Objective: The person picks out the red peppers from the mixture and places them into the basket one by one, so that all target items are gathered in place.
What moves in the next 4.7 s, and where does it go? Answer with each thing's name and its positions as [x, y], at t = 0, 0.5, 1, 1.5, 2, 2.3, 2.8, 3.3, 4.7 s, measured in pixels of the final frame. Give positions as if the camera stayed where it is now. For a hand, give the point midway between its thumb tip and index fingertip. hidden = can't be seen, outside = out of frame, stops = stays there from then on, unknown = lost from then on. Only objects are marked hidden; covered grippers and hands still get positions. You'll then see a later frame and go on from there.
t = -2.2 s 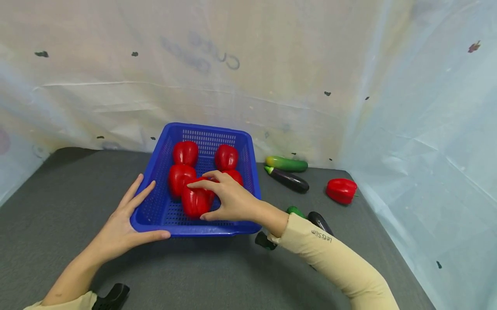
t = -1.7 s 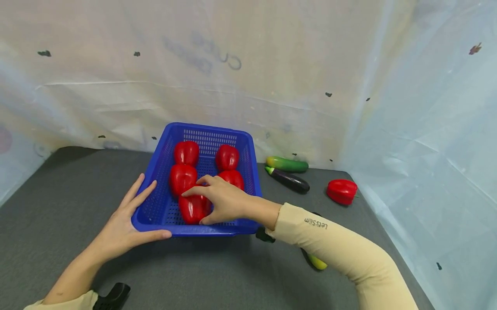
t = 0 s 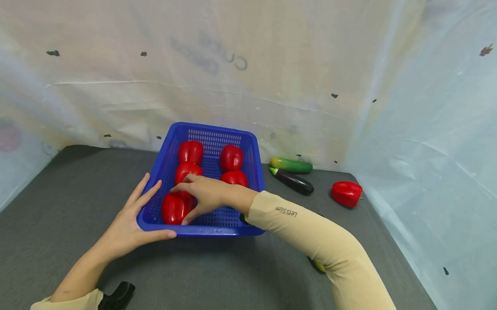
right hand: [171, 207] [175, 189] [181, 191] [195, 190] [213, 185] [225, 180] [239, 180] [253, 179] [285, 184]

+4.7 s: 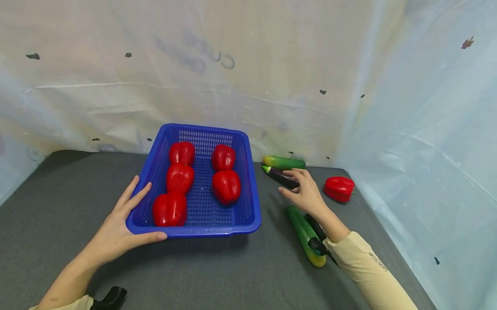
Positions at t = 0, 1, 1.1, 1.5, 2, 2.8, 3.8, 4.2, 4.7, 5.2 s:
red bell pepper: [339, 189] [339, 189] [339, 189] [339, 189] [339, 189] [340, 188] [339, 186] [335, 183] [332, 182] [330, 182]
right hand: [277, 182] [296, 184] [297, 184] [304, 184] [313, 185] [331, 187] [331, 183] [328, 179] stops

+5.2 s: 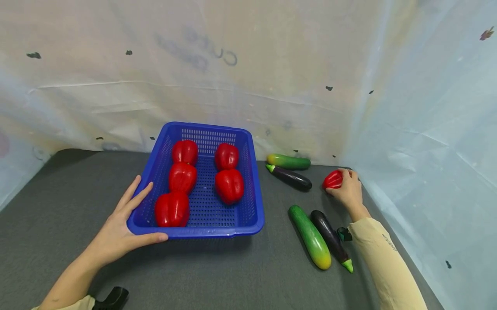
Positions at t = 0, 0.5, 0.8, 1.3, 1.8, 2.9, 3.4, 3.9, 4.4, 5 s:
red bell pepper: [336, 182] [334, 179] [330, 177] [324, 174] [318, 173] [301, 172] [293, 172] [281, 169] [275, 170] [259, 177]
right hand: [331, 179] [328, 176] [324, 174] [317, 172] [310, 172] [293, 173] [284, 173] [274, 172] [269, 173] [253, 182]

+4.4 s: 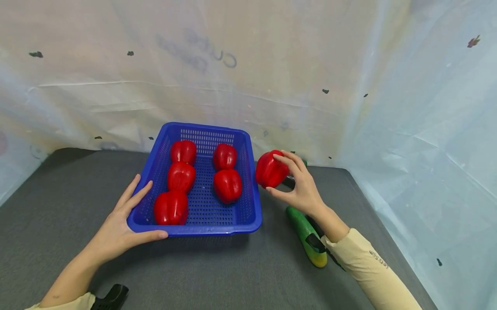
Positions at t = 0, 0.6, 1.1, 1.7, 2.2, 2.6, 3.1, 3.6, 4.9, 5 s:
red bell pepper: [273, 170] [258, 176] [246, 184] [237, 199] [234, 204] [229, 207] [226, 209] stops
right hand: [267, 173] [252, 181] [241, 189] [232, 203] [225, 208] [220, 212] [216, 214] [214, 215] [223, 203] [225, 202]

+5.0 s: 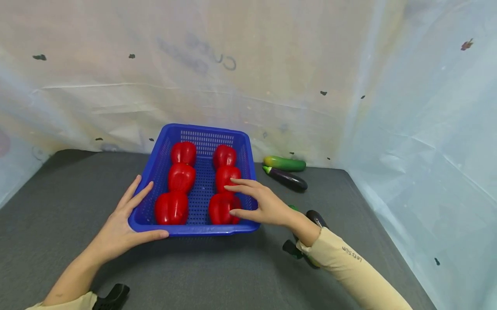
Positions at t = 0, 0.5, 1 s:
right hand: [224, 202] [237, 198] [244, 197]

